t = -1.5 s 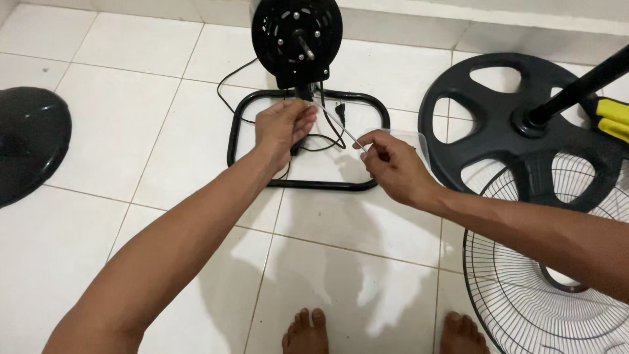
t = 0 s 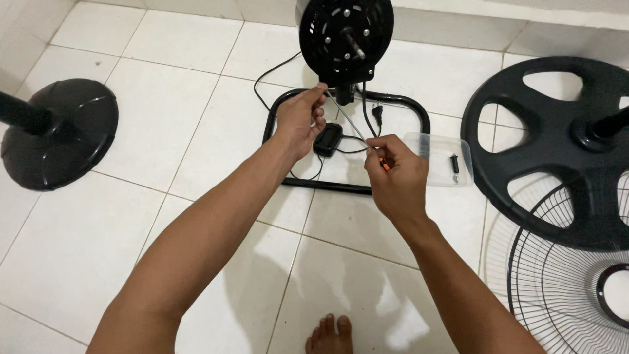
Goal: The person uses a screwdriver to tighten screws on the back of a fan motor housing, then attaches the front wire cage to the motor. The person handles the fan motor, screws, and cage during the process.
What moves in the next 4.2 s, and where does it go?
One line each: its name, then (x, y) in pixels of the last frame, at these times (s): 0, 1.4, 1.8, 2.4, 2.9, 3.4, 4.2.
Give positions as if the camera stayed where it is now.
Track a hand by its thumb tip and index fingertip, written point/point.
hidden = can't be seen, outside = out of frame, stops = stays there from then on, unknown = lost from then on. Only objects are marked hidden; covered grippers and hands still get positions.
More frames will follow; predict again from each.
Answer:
orange and black screwdriver: (366, 141) (358, 127) (357, 122) (359, 118) stops
left hand: (323, 86)/(323, 96) (324, 82)/(327, 94) (321, 81)/(326, 93) (320, 82)/(323, 96) (318, 86)/(317, 80) (319, 84)/(319, 78) (318, 80)/(316, 75)
right hand: (370, 149)/(367, 144) (365, 139)/(364, 135) (364, 134)/(363, 131) (367, 128)/(365, 125) (367, 129)/(365, 124) (365, 127)/(367, 120) (364, 125)/(368, 112)

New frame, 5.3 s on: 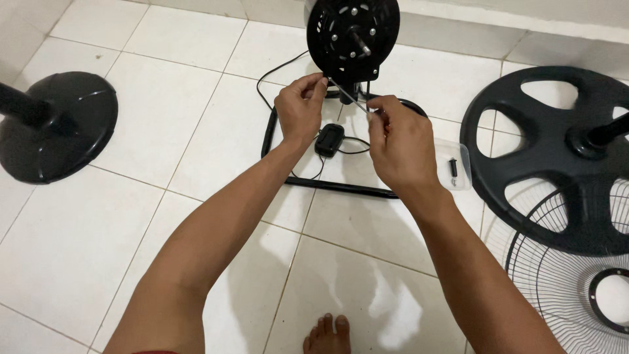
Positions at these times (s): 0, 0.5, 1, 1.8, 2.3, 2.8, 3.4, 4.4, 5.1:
orange and black screwdriver: (365, 110) (364, 114) (365, 112) (362, 124) (360, 119) (360, 120) (369, 122) (376, 119) (371, 119)
right hand: (372, 118)/(372, 106) (370, 118)/(364, 110) (379, 123)/(373, 118) (364, 119)/(348, 123) (369, 131)/(367, 126) (373, 121)/(362, 129) (381, 127)/(375, 139) (378, 126)/(375, 139) (380, 132)/(376, 125)

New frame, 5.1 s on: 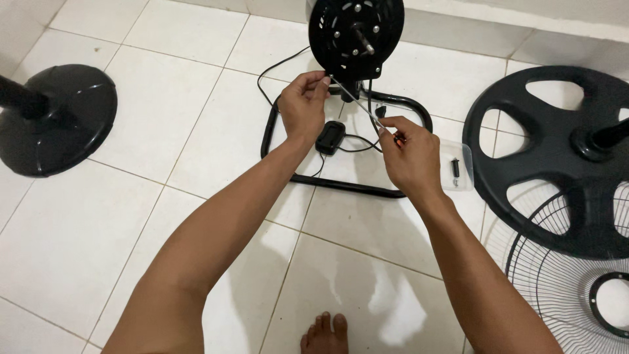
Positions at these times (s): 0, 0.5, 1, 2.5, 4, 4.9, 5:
orange and black screwdriver: (375, 118) (379, 117) (382, 115) (369, 121) (439, 95) (399, 69) (400, 70)
right hand: (385, 131)/(380, 124) (388, 126)/(384, 115) (390, 120)/(384, 118) (371, 134)/(366, 130) (448, 101)/(451, 92) (375, 69)/(382, 55) (374, 69)/(382, 54)

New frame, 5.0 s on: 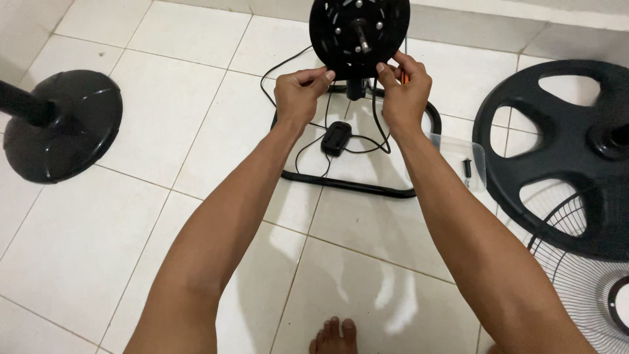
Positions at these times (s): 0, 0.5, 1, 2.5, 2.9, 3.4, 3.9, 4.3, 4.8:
orange and black screwdriver: (406, 67) (402, 124) (400, 119) (391, 73) (394, 77) (381, 142) (393, 74) (378, 58) (381, 58)
left hand: (332, 75)/(328, 71) (331, 74)/(329, 69) (331, 74)/(327, 68) (334, 72)/(329, 65) (340, 77)/(335, 67) (338, 77)/(335, 69) (336, 75)/(333, 67) (321, 65)/(330, 61) (311, 9)/(342, 7)
right hand: (379, 66)/(387, 51) (401, 130)/(411, 115) (399, 126)/(400, 115) (350, 71)/(368, 63) (358, 78)/(379, 69) (382, 154)/(383, 144) (346, 85)/(353, 76) (336, 73)/(342, 70) (341, 81)/(343, 77)

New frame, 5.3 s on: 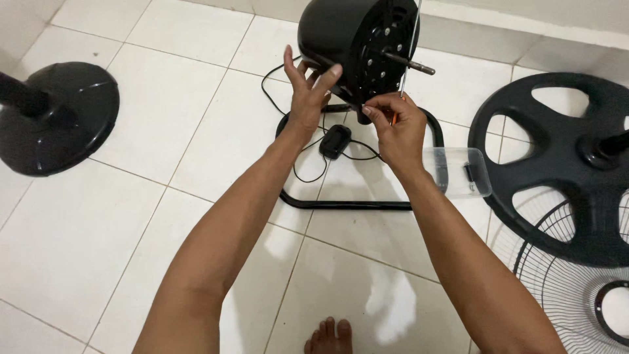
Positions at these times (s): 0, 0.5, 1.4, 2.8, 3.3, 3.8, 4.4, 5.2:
orange and black screwdriver: (403, 85) (402, 89) (401, 142) (380, 160) (380, 160) (383, 153) (393, 165) (452, 127)
left hand: (332, 75)/(289, 53) (359, 115)/(295, 38) (360, 114)/(297, 38) (361, 115)/(297, 37) (361, 114)/(297, 38) (360, 115)/(297, 38) (359, 111)/(290, 34) (361, 111)/(291, 40)
right hand: (366, 109)/(367, 106) (366, 110)/(367, 105) (370, 166)/(395, 146) (367, 106)/(368, 104) (365, 105)/(369, 107) (368, 175)/(375, 159) (399, 178)/(403, 158) (484, 130)/(475, 129)

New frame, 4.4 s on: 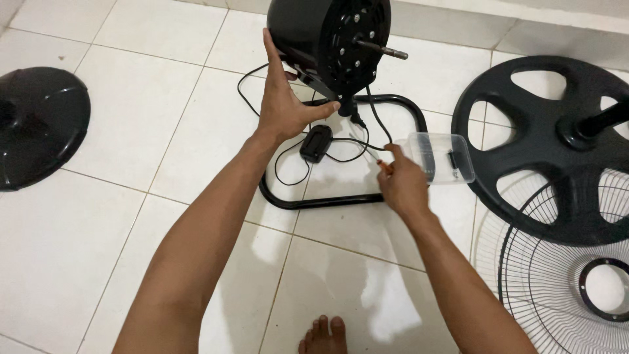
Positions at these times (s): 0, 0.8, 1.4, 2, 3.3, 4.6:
orange and black screwdriver: (377, 159) (433, 119) stops
right hand: (384, 172)/(387, 151) (466, 121)/(457, 120) (465, 119)/(451, 143) (455, 123)/(452, 131) (449, 122)/(460, 126) (450, 107)/(450, 134)

